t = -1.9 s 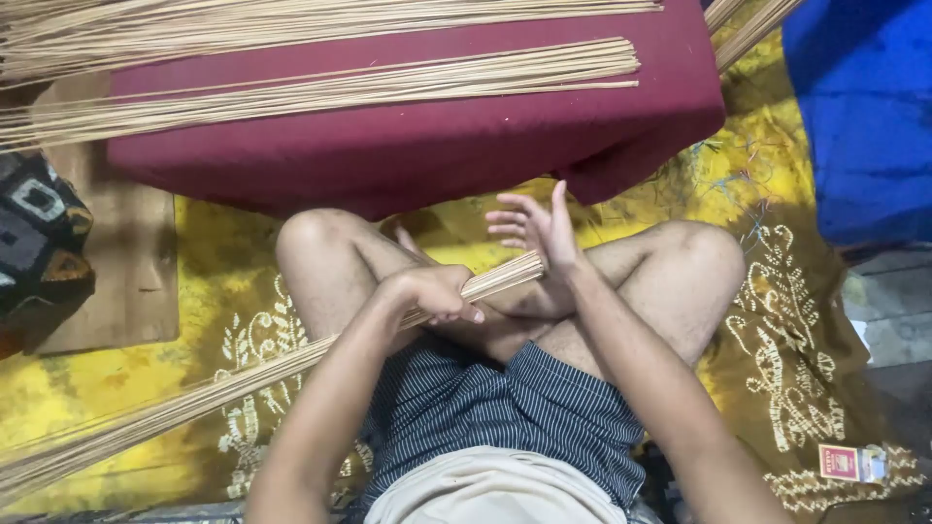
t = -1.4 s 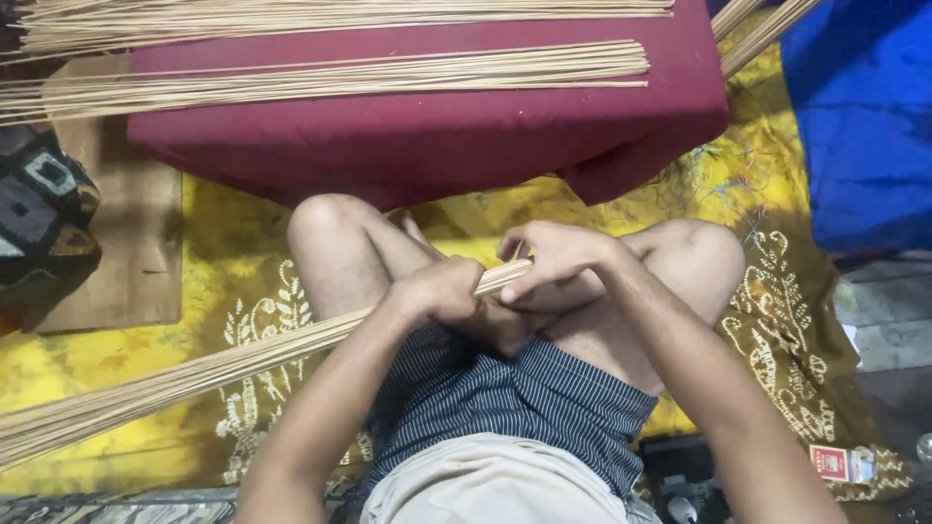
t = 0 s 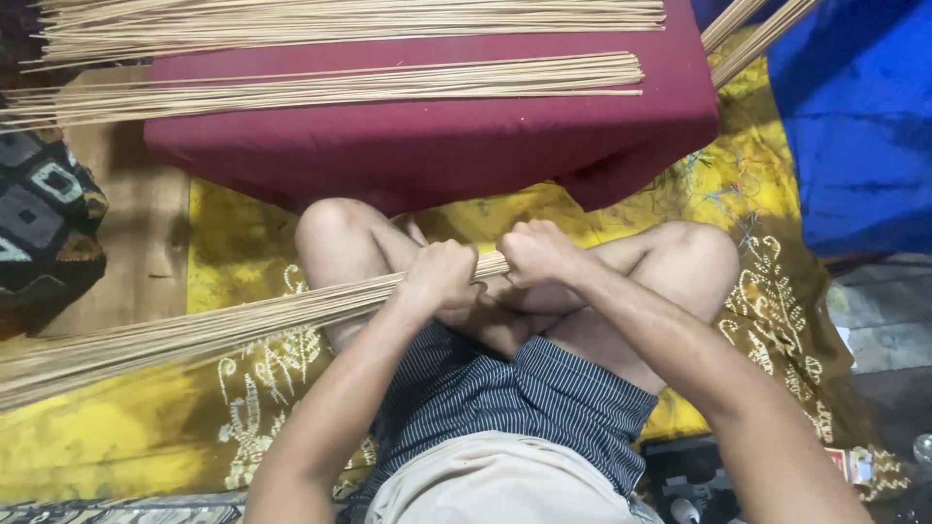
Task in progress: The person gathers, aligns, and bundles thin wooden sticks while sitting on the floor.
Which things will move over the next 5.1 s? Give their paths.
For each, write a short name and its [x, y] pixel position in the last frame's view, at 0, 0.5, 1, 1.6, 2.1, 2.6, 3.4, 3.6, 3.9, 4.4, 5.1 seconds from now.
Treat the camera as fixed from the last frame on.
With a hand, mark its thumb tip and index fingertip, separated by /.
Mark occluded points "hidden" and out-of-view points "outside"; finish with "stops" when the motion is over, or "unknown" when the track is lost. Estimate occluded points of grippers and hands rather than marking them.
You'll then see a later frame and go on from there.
bundle of thin wooden sticks: [255, 317] [258, 308] [253, 331] [271, 344] [272, 350] [251, 330] [289, 328] [290, 329] [286, 332] [275, 340] [264, 354]
single thin wooden stick: hidden hidden hidden hidden hidden hidden [337, 92] [333, 96] [327, 96] [324, 117] [218, 224]
left hand: [474, 289]/[461, 271] [454, 272]/[455, 268] [468, 278]/[460, 271] [465, 272]/[463, 268] [468, 276]/[460, 267] [411, 243]/[398, 233] [381, 237]/[381, 233] [379, 239]/[378, 234] [377, 239]/[382, 234] [388, 248]/[378, 242] [411, 267]/[389, 260]
right hand: [509, 277]/[519, 262] [510, 275]/[510, 246] [512, 268]/[510, 251] [578, 163]/[536, 183] [559, 177]/[501, 191] [558, 177]/[523, 192] [563, 76]/[558, 56] [557, 72]/[552, 73] [554, 66]/[555, 68] [541, 129]/[534, 126] [508, 236]/[509, 232]

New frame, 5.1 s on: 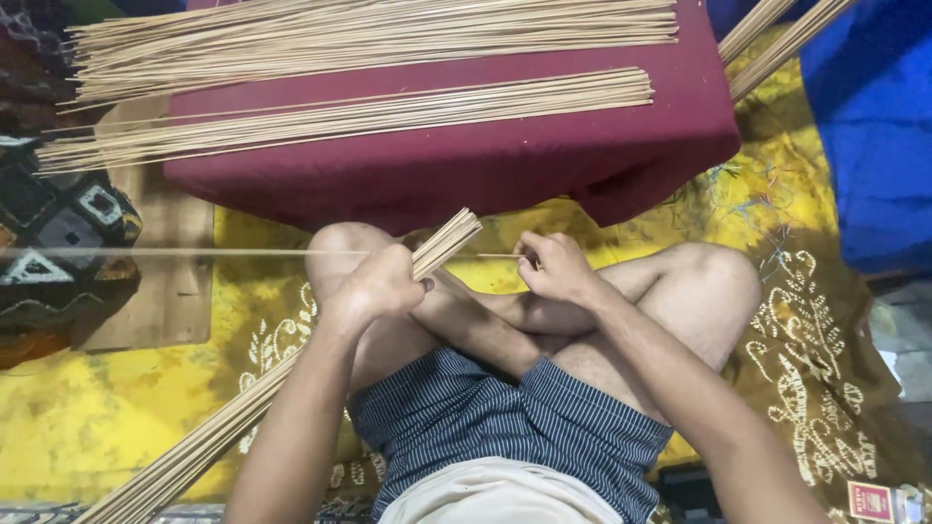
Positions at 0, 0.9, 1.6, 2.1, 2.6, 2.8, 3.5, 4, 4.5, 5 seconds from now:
bundle of thin wooden sticks: [274, 383] [394, 354] [401, 342] [403, 346] [410, 341] [411, 340] [412, 339] [408, 343] [278, 378] [266, 356]
single thin wooden stick: [240, 252] [404, 357] [410, 356] [411, 355] [411, 354] [411, 353] hidden hidden hidden hidden
left hand: [419, 298]/[398, 290] [470, 302]/[453, 306] [477, 287]/[462, 289] [479, 292]/[463, 290] [483, 303]/[467, 288] [486, 305]/[469, 282] [483, 293]/[465, 289] [488, 299]/[470, 295] [489, 342]/[468, 327] [478, 316]/[470, 295]
right hand: [520, 265]/[521, 261] [517, 277]/[510, 268] [503, 257]/[515, 225] [499, 261]/[515, 232] [501, 256]/[516, 230] [501, 255]/[516, 229] [503, 253]/[517, 229] [556, 222]/[542, 221] [510, 254]/[504, 235] [506, 308]/[527, 291]

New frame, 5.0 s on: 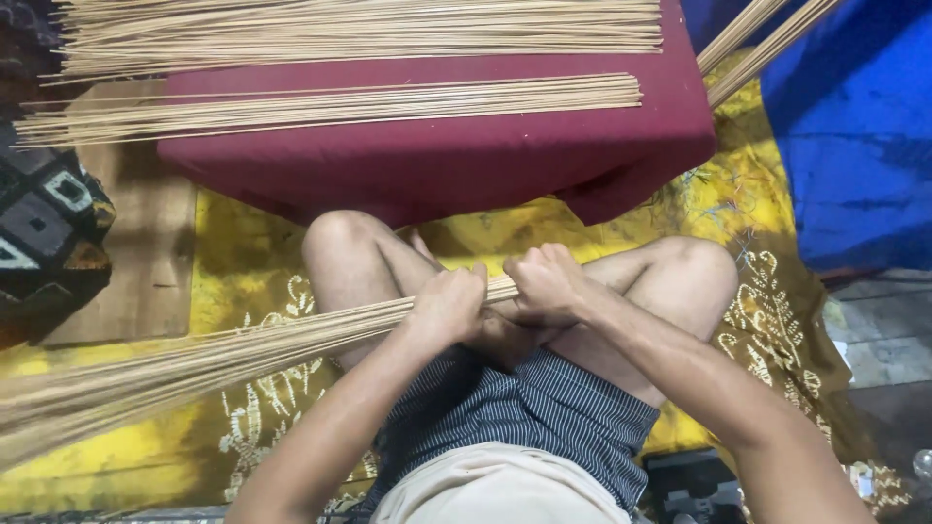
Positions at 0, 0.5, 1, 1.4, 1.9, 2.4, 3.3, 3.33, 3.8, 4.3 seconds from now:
bundle of thin wooden sticks: [262, 348] [258, 355] [257, 344] [261, 355] [267, 368] [284, 371] [288, 357] [287, 357] [284, 358] [281, 370]
single thin wooden stick: hidden hidden hidden hidden hidden hidden hidden hidden [343, 104] [294, 220]
left hand: [476, 308]/[469, 287] [469, 309]/[466, 301] [477, 297]/[470, 282] [466, 280]/[464, 280] [467, 305]/[461, 296] [439, 275]/[412, 255] [431, 265]/[417, 250] [431, 265]/[418, 252] [440, 270]/[412, 243] [451, 284]/[421, 250]
right hand: [505, 299]/[524, 283] [515, 308]/[518, 275] [524, 274]/[529, 261] [511, 293]/[508, 235] [595, 178]/[539, 192] [556, 152]/[556, 144] [567, 87]/[563, 85] [567, 87]/[563, 85] [575, 96]/[567, 97] [543, 246]/[531, 243]

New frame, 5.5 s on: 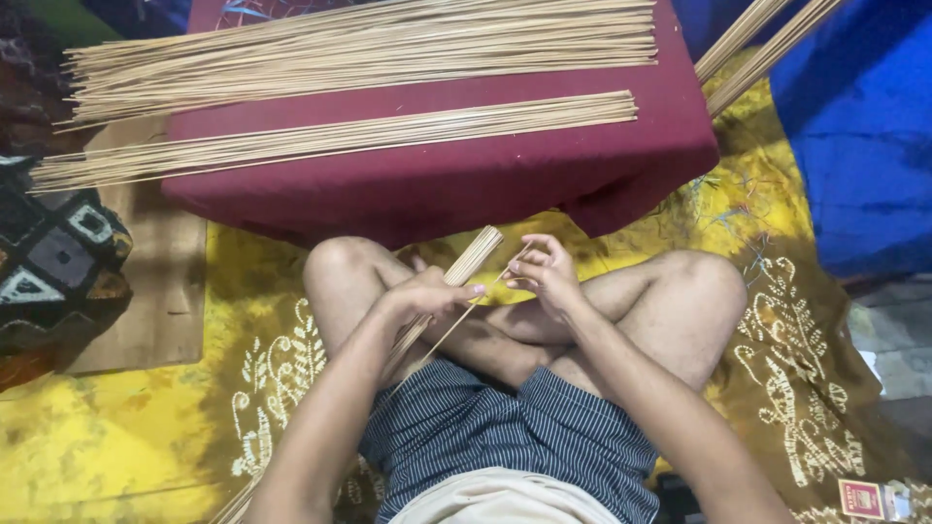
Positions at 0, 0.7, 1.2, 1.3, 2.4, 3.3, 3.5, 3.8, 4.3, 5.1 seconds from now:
bundle of thin wooden sticks: [400, 349] [408, 351] [409, 352] [409, 352] [258, 407] [246, 385] [248, 375] [249, 387] [254, 404] [265, 400]
left hand: [477, 290]/[455, 305] [487, 300]/[465, 301] [487, 314]/[466, 306] [486, 312]/[466, 306] [470, 363]/[450, 350] [461, 335]/[457, 324] [457, 315]/[461, 310] [485, 340]/[462, 309] [487, 328]/[466, 323] [491, 327]/[475, 308]
right hand: [512, 266]/[526, 238] [498, 272]/[518, 241] [498, 273]/[518, 242] [498, 273]/[518, 242] [577, 218]/[525, 221] [504, 349]/[515, 325] [504, 334]/[514, 316] [501, 321]/[522, 295] [516, 288]/[521, 275] [528, 284]/[526, 277]

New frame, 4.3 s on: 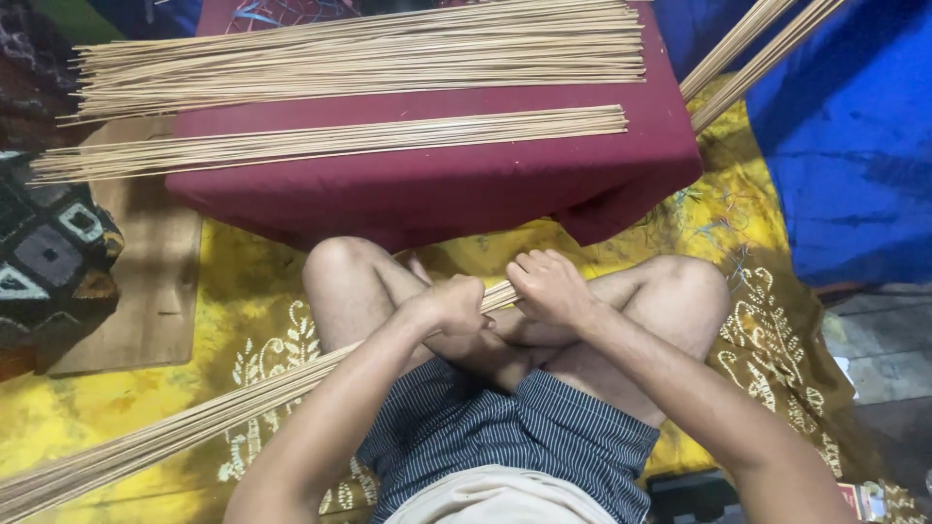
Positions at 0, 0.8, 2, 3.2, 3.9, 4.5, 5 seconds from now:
bundle of thin wooden sticks: [255, 400] [265, 398] [305, 381] [326, 391] [304, 403] [255, 415] [259, 433]
single thin wooden stick: hidden hidden hidden hidden [350, 95] [290, 322] [238, 389]
left hand: [487, 328]/[466, 324] [491, 328]/[474, 309] [444, 321]/[444, 308] [451, 289]/[426, 275] [442, 288]/[428, 279] [434, 302]/[418, 276] [456, 326]/[439, 330]
right hand: [515, 290]/[520, 277] [525, 288]/[523, 280] [520, 230]/[518, 228] [543, 87]/[539, 84] [566, 100]/[562, 97] [513, 279]/[505, 278] [498, 311]/[490, 309]

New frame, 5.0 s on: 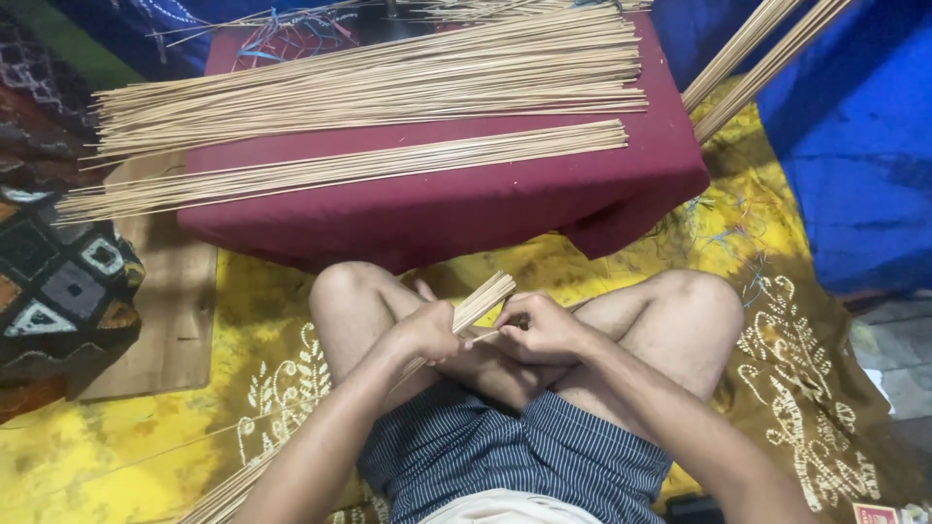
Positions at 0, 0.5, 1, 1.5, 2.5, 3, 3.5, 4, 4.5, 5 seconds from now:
bundle of thin wooden sticks: [269, 463] [362, 370] [412, 378] [421, 390] [419, 391] [421, 396] [417, 392] [277, 434] [281, 433] [270, 416]
single thin wooden stick: [248, 421] [369, 373] [423, 440] [410, 430] [418, 438] hidden hidden hidden hidden hidden
left hand: [464, 349]/[447, 354] [425, 343]/[415, 354] [484, 344]/[469, 344] [490, 339]/[477, 344] [498, 349]/[476, 344] [496, 352]/[477, 345] [491, 343]/[471, 349] [472, 385]/[452, 370] [480, 384]/[469, 368] [472, 365]/[463, 349]
right hand: [505, 336]/[498, 333] [547, 278]/[545, 260] [516, 297]/[529, 280] [516, 298]/[529, 283] [515, 298]/[526, 283] [513, 299]/[526, 282] [525, 290]/[528, 280] [590, 235]/[538, 240] [535, 260]/[490, 273] [508, 375]/[515, 347]

